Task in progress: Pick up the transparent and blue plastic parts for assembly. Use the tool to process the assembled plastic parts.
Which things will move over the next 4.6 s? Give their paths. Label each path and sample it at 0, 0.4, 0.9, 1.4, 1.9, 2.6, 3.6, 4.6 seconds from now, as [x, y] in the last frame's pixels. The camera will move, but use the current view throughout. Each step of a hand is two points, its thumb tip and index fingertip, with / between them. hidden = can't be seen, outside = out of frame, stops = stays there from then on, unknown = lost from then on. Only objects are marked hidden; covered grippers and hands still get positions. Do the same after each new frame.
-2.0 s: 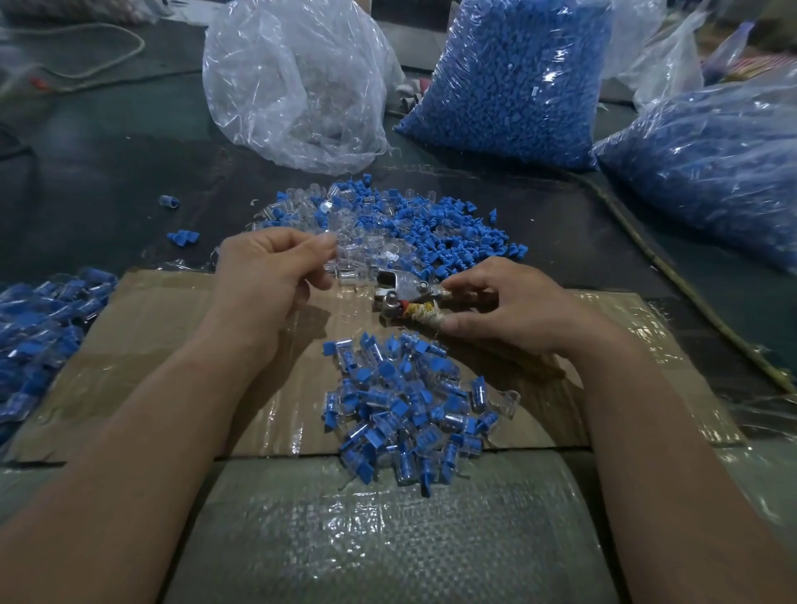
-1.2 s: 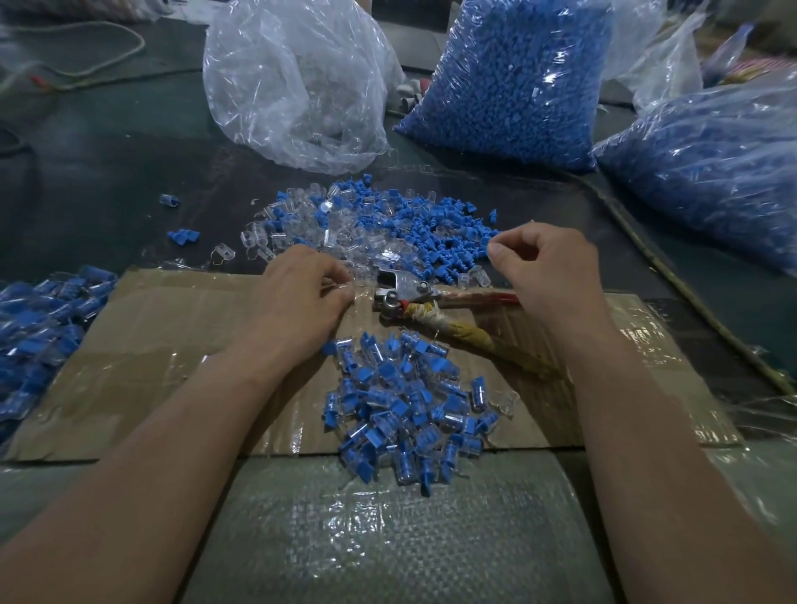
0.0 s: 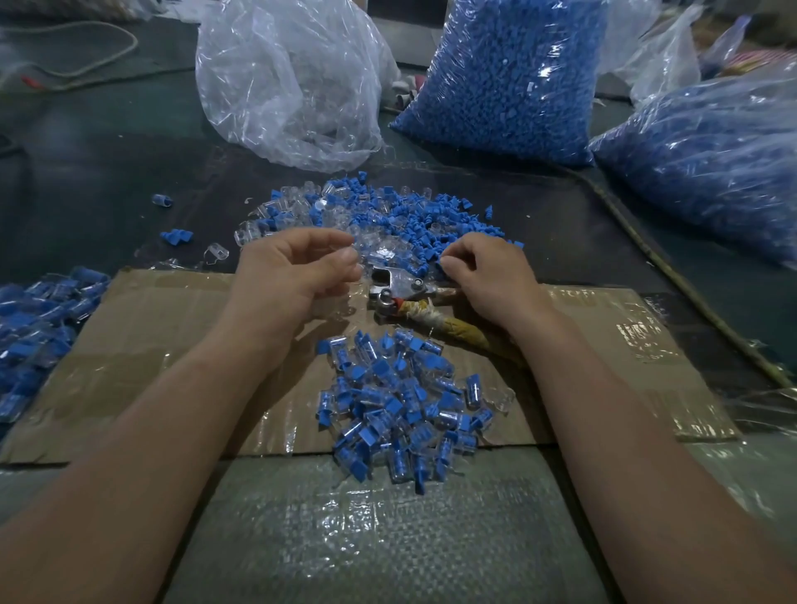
metal pliers with taped handles: [436, 310] [436, 310] [436, 310] [436, 310] [436, 310] [436, 310] [434, 306] [414, 254]
transparent plastic shell: [352, 253] [367, 262] [377, 274] [373, 272] [369, 261] [372, 277] [353, 261] [337, 242]
blue plastic insert: [440, 260] [435, 236] [386, 266] [382, 270] [378, 263] [379, 278] [361, 260] [344, 237]
left hand: [356, 259]/[357, 244] [375, 286]/[372, 253] [391, 302]/[390, 261] [387, 285]/[390, 259] [373, 268]/[371, 265] [375, 291]/[371, 280] [357, 267]/[352, 262] [339, 242]/[340, 236]
right hand: [436, 250]/[436, 254] [422, 239]/[430, 226] [385, 260]/[378, 246] [363, 285]/[366, 249] [366, 287]/[366, 237] [378, 284]/[368, 249] [447, 338]/[445, 296] [414, 285]/[424, 265]

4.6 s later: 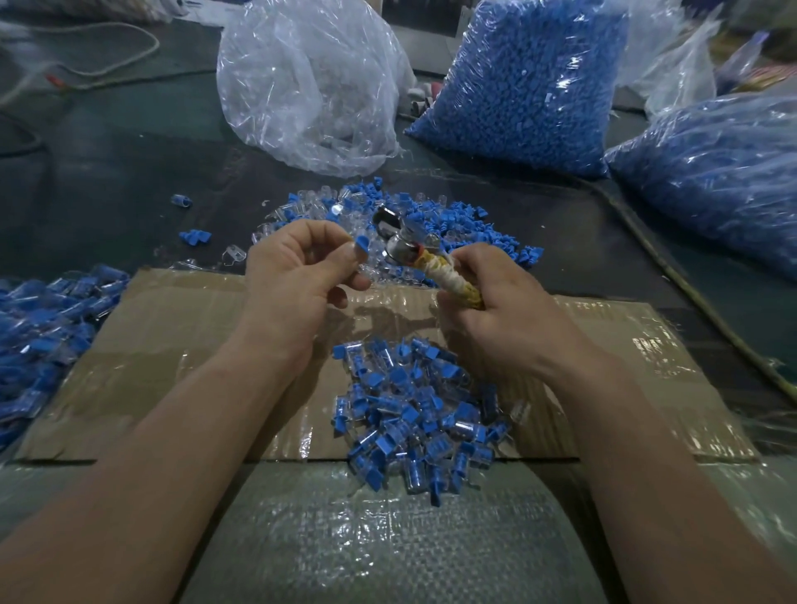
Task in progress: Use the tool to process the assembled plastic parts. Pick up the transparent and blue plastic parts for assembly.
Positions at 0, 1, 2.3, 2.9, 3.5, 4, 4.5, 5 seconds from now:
metal pliers with taped handles: [433, 263] [424, 277] [462, 300] [468, 319] [423, 319] stops
transparent plastic shell: [355, 248] [356, 256] [341, 369] [279, 394] stops
blue plastic insert: [362, 243] [362, 252] [340, 379] [288, 400] stops
transparent plastic shell: hidden hidden hidden hidden [337, 283] [345, 281] [359, 258] [356, 276]
left hand: [358, 248]/[360, 242] [360, 255]/[362, 251] [379, 306]/[374, 305] [342, 277]/[344, 229] [346, 275]/[350, 260] [347, 274]/[354, 253] [358, 260]/[362, 259] [360, 288]/[365, 262]
right hand: [430, 294]/[441, 273] [420, 309]/[432, 296] [447, 333]/[466, 281] [468, 360]/[461, 288] [475, 293]/[483, 280] [473, 282]/[480, 277] [446, 265]/[439, 265] [429, 285]/[422, 279]

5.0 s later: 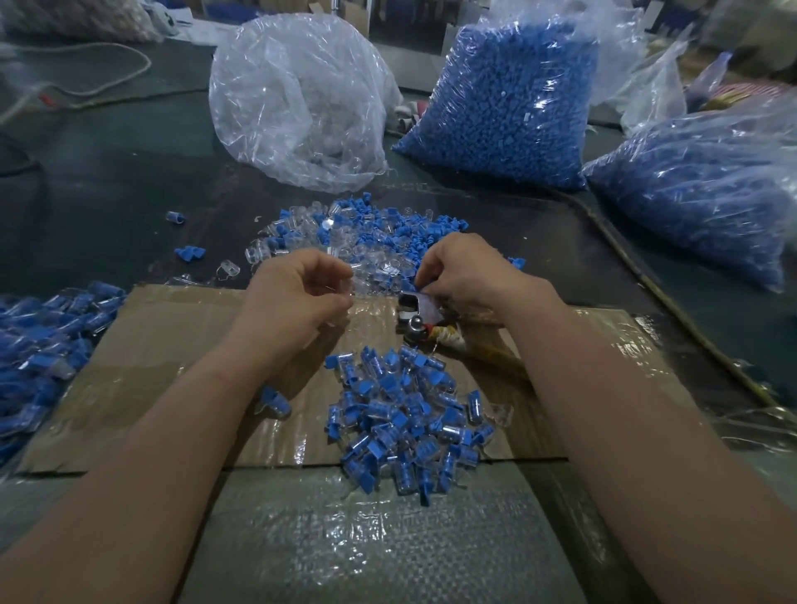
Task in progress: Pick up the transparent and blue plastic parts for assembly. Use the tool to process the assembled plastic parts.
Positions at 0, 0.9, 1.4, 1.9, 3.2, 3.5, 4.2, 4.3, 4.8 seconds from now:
metal pliers with taped handles: [451, 335] [451, 335] [451, 335] [451, 335] [451, 335] [451, 335] [457, 331] [457, 330] [463, 290]
transparent plastic shell: [347, 289] [372, 291] [371, 286] [374, 282] [372, 292] [372, 293] [366, 285] [365, 284] [357, 278]
blue plastic insert: [417, 286] [380, 284] [382, 280] [383, 278] [379, 293] [379, 295] [373, 285] [373, 284] [364, 279]
left hand: [352, 301]/[356, 276] [379, 306]/[381, 281] [376, 296]/[381, 270] [384, 296]/[382, 270] [377, 306]/[380, 296] [377, 306]/[376, 300] [371, 295]/[367, 286] [368, 294]/[366, 285] [361, 291]/[359, 284]
right hand: [418, 295]/[411, 290] [378, 287]/[383, 283] [376, 289]/[385, 290] [371, 290]/[371, 264] [375, 298]/[369, 271] [374, 300]/[368, 271] [454, 368]/[446, 307] [454, 364]/[447, 314] [480, 318]/[488, 315]

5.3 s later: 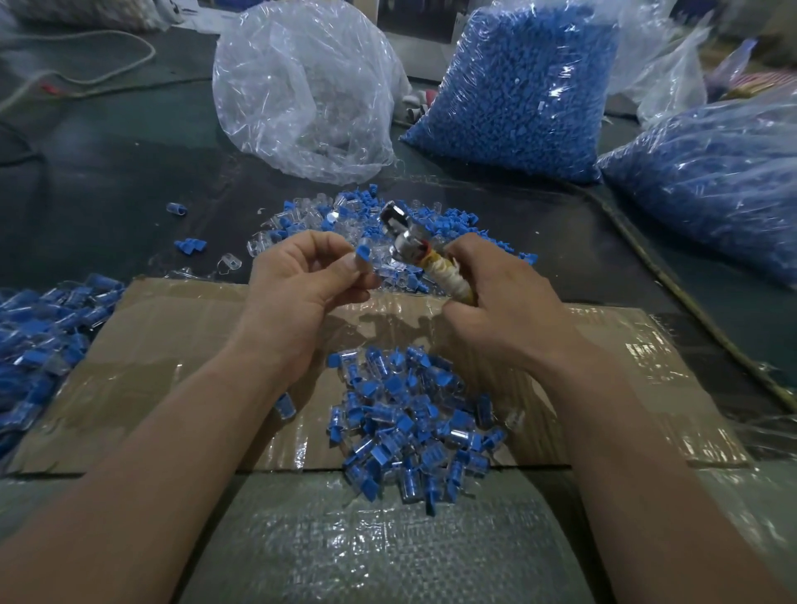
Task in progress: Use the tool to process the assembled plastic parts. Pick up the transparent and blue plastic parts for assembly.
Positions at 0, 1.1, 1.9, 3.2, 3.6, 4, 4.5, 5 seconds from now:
metal pliers with taped handles: [438, 265] [425, 285] [462, 286] [454, 340] stops
transparent plastic shell: [356, 255] [354, 262] [369, 299] hidden hidden hidden hidden hidden
blue plastic insert: [364, 250] [359, 260] [377, 302] hidden hidden hidden hidden hidden
left hand: [365, 262]/[360, 254] [362, 267]/[361, 259] [365, 303]/[378, 299] [375, 302]/[386, 265] [368, 296]/[375, 275] [384, 302]/[395, 269] [364, 287]/[372, 283] [374, 296]/[382, 265]
right hand: [438, 301]/[440, 274] [420, 315]/[430, 303] [446, 319]/[468, 297] [466, 290]/[473, 282] [492, 255]/[482, 256] [430, 271]/[412, 269] [433, 276]/[412, 292] [423, 278]/[401, 285]

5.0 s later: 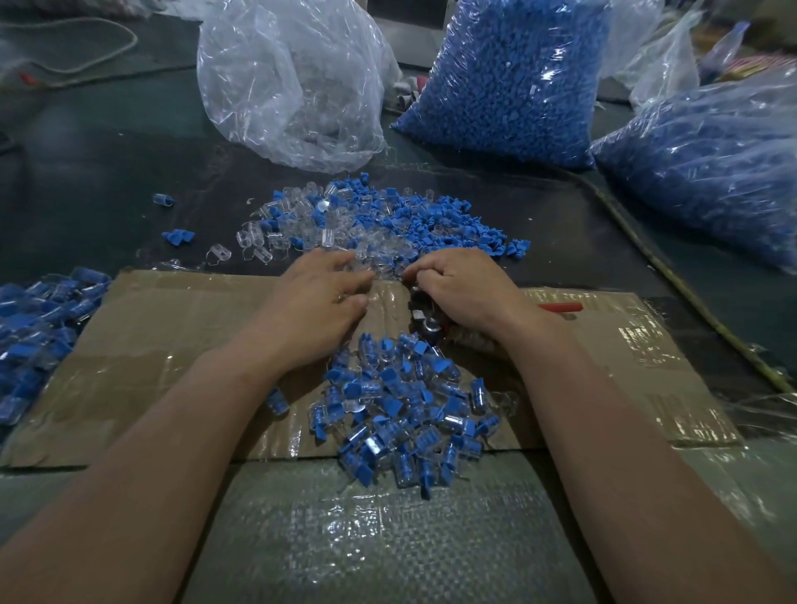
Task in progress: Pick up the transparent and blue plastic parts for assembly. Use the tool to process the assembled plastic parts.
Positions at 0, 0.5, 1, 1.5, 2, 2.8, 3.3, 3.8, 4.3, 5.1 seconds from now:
transparent plastic shell: [359, 269] [331, 246] [371, 245] [379, 261] [379, 268] [373, 275] [378, 264] [381, 270] stops
blue plastic insert: hidden [437, 236] [414, 248] [388, 263] [383, 279] [379, 277] [385, 267] [387, 273] stops
left hand: [366, 285]/[374, 253] [340, 258]/[345, 232] [358, 262]/[368, 244] [371, 275]/[384, 260] [379, 260]/[395, 269] [375, 285]/[373, 274] [377, 277]/[382, 273] [384, 289]/[387, 278] [382, 291]/[383, 285] [381, 289]/[380, 280]
right hand: [415, 265]/[393, 273] [423, 253]/[420, 222] [407, 258]/[413, 245] [388, 267]/[393, 257] [382, 273]/[373, 252] [373, 286]/[372, 257] [379, 274]/[375, 242] [385, 278]/[381, 246] [382, 284]/[378, 259] [394, 292]/[398, 247]

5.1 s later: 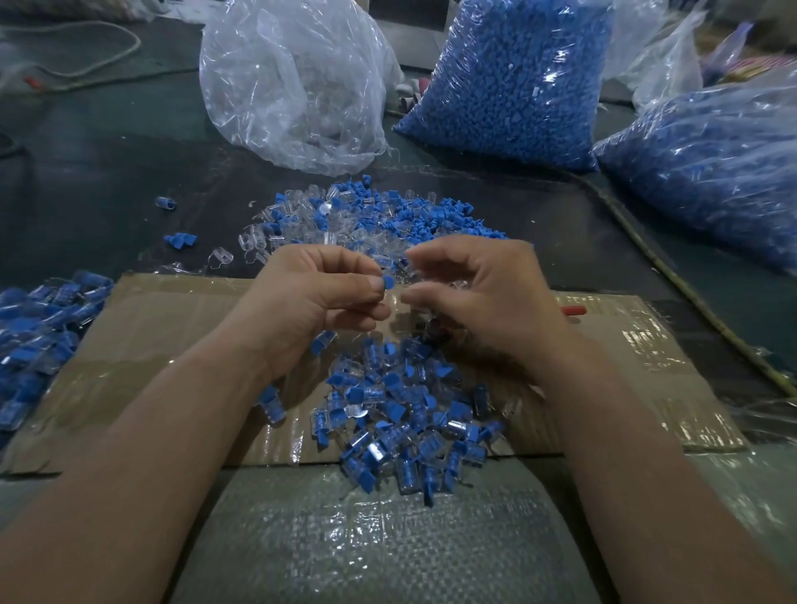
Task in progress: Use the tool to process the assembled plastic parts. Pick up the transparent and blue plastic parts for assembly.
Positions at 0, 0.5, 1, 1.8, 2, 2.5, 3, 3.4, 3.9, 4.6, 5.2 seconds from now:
metal pliers with taped handles: [431, 328] [476, 333] [461, 304] [422, 268] [423, 271] [423, 274] [427, 275] [465, 283] [455, 312] [454, 328] [454, 328]
transparent plastic shell: [381, 280] [363, 266] [362, 268] [351, 243] [354, 244] [353, 250] [355, 247] [348, 259] hidden hidden hidden
blue plastic insert: [389, 281] [371, 266] [369, 267] [357, 237] [360, 239] [358, 247] [360, 242] [360, 247] hidden hidden hidden
left hand: [383, 293]/[382, 284] [365, 277]/[366, 269] [363, 278]/[365, 270] [356, 248]/[355, 238] [357, 251]/[357, 241] [354, 255]/[357, 247] [353, 252]/[355, 244] [348, 258]/[350, 247] [389, 355]/[398, 346] [351, 279]/[361, 247] [355, 272]/[357, 244]
right hand: [396, 296]/[400, 250] [501, 372]/[469, 296] [462, 329]/[461, 314] [428, 300]/[428, 271] [427, 303]/[427, 280] [426, 304]/[433, 296] [429, 301]/[424, 282] [465, 310]/[458, 281] [443, 358]/[448, 293] [446, 291]/[454, 291] [461, 275]/[447, 262]

